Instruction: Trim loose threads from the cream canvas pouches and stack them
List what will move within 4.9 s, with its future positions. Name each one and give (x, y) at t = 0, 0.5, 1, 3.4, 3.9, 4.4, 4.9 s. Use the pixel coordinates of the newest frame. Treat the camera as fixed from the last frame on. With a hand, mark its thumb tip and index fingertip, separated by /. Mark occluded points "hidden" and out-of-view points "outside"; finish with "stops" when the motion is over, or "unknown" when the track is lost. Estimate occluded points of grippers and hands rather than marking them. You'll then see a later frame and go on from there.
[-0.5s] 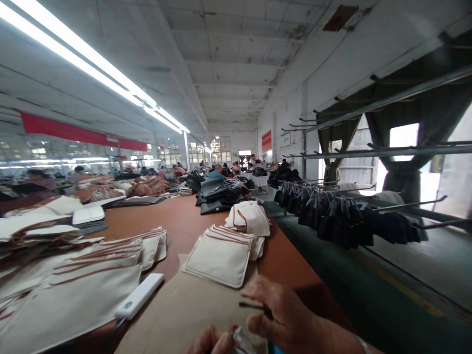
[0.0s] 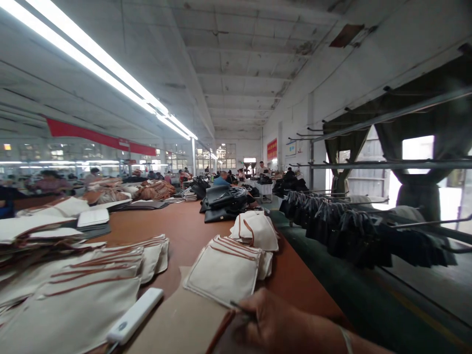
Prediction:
black thread snips: (243, 311) (269, 234) hidden (243, 235) (272, 194) outside outside
cream canvas pouch with brown trim: (193, 328) (244, 212) (247, 218) stops
cream canvas pouch with brown trim: hidden hidden hidden (237, 239) (248, 221) outside outside
stack of cream canvas pouches: (224, 269) (224, 269) (229, 269) hidden (212, 299) (217, 305) (217, 305)
right hand: (236, 337)/(240, 340) (262, 238)/(262, 242) (267, 253)/(268, 260) (245, 241)/(246, 240) (266, 204)/(269, 204) outside outside

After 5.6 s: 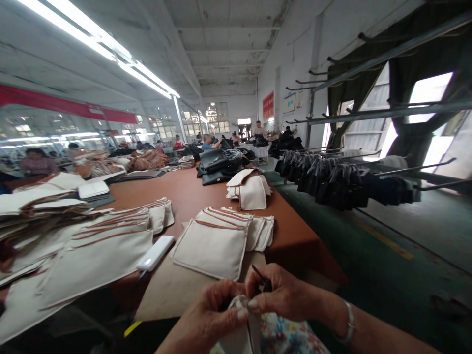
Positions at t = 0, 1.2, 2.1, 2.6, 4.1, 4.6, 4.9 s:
black thread snips: (260, 277) (261, 270) (255, 275) hidden (271, 276) (278, 263) (251, 272)
cream canvas pouch with brown trim: (243, 331) (253, 315) (250, 318) (238, 313) (248, 317) (256, 315) (273, 321)
left hand: (246, 311)/(241, 313) (256, 292)/(244, 304) (249, 295)/(240, 311) unknown
right hand: (253, 312)/(253, 301) (255, 297)/(255, 295) (250, 302)/(252, 298) (253, 297)/(253, 307) (254, 300)/(265, 305) (264, 285)/(272, 292) (252, 295)/(243, 269)

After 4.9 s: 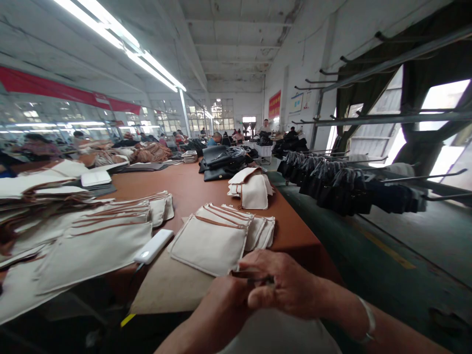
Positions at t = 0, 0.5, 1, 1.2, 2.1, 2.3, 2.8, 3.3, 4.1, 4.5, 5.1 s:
black thread snips: (251, 275) (286, 241) (263, 267) (264, 279) (266, 270) (263, 275) (271, 267) (271, 270) (271, 295) (274, 291) (278, 285)
cream canvas pouch with brown trim: (273, 329) (257, 312) (240, 329) (251, 328) (258, 320) (261, 322) (256, 318) (263, 324) (257, 324) (258, 326) (270, 325)
left hand: (262, 306)/(259, 317) (215, 324)/(214, 311) (253, 347)/(256, 320) (259, 335)/(254, 320) (255, 295)/(251, 303) (253, 294)/(250, 305) (242, 283)/(242, 297) (245, 295)/(248, 307) unknown
right hand: (251, 300)/(242, 271) (271, 264)/(272, 264) (250, 285)/(240, 278) (251, 304)/(249, 296) (256, 299)/(258, 291) (263, 294)/(260, 294) (263, 291)/(263, 292) (259, 294)/(255, 297) (264, 300)/(259, 307) (269, 310)/(257, 307) (263, 309)/(272, 315)

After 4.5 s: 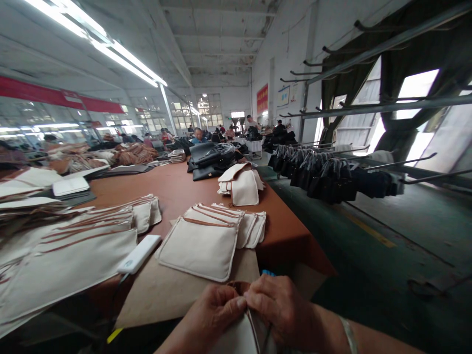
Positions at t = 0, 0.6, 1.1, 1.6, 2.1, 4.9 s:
black thread snips: (261, 293) (265, 286) (265, 272) (249, 297) hidden (211, 258)
cream canvas pouch with brown trim: (245, 332) (258, 331) (251, 331) (234, 312) (221, 174) (228, 178)
left hand: (248, 298)/(239, 322) (251, 316)/(235, 333) (239, 294)/(235, 318) unknown
right hand: (257, 313)/(244, 311) (249, 315)/(259, 319) (246, 298)/(254, 305) (242, 329)/(243, 326) (241, 162)/(243, 169) (211, 265)/(215, 267)

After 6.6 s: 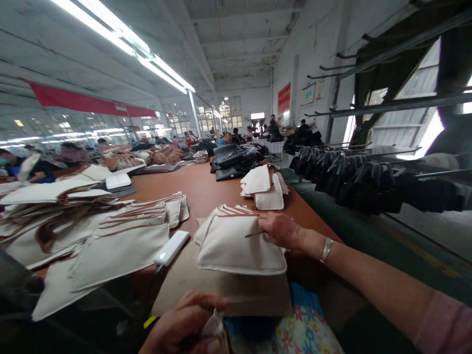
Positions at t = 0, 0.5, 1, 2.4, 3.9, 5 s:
black thread snips: (256, 234) (255, 257) (275, 280) (272, 280) hidden (275, 289)
cream canvas pouch with brown trim: (240, 245) (253, 244) stops
cream canvas pouch with brown trim: hidden hidden (250, 329) (259, 336) (267, 345) (274, 343)
right hand: (268, 233)/(262, 236) (243, 289)/(228, 283) (263, 318)/(255, 315) (266, 311)/(268, 313) (273, 323)/(263, 316) (275, 311)/(269, 314)

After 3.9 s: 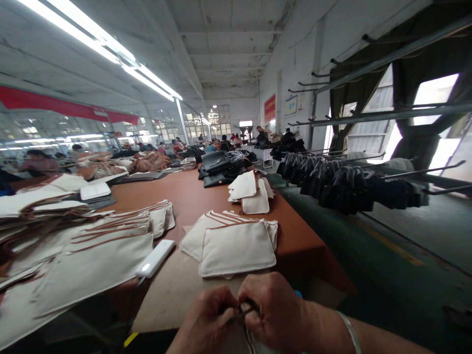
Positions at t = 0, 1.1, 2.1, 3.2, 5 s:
black thread snips: hidden (254, 285) hidden (276, 283) (263, 280)
cream canvas pouch with brown trim: (245, 337) (251, 335) (252, 338) (255, 335) (239, 330)
left hand: (241, 311)/(234, 324) (237, 311)/(236, 318) (248, 303)/(235, 330) (247, 307)/(230, 330) (230, 297)/(228, 316)
right hand: (250, 316)/(242, 311) (252, 305)/(247, 308) (259, 319)/(253, 326) (254, 306)/(262, 317) (247, 315)/(255, 309)

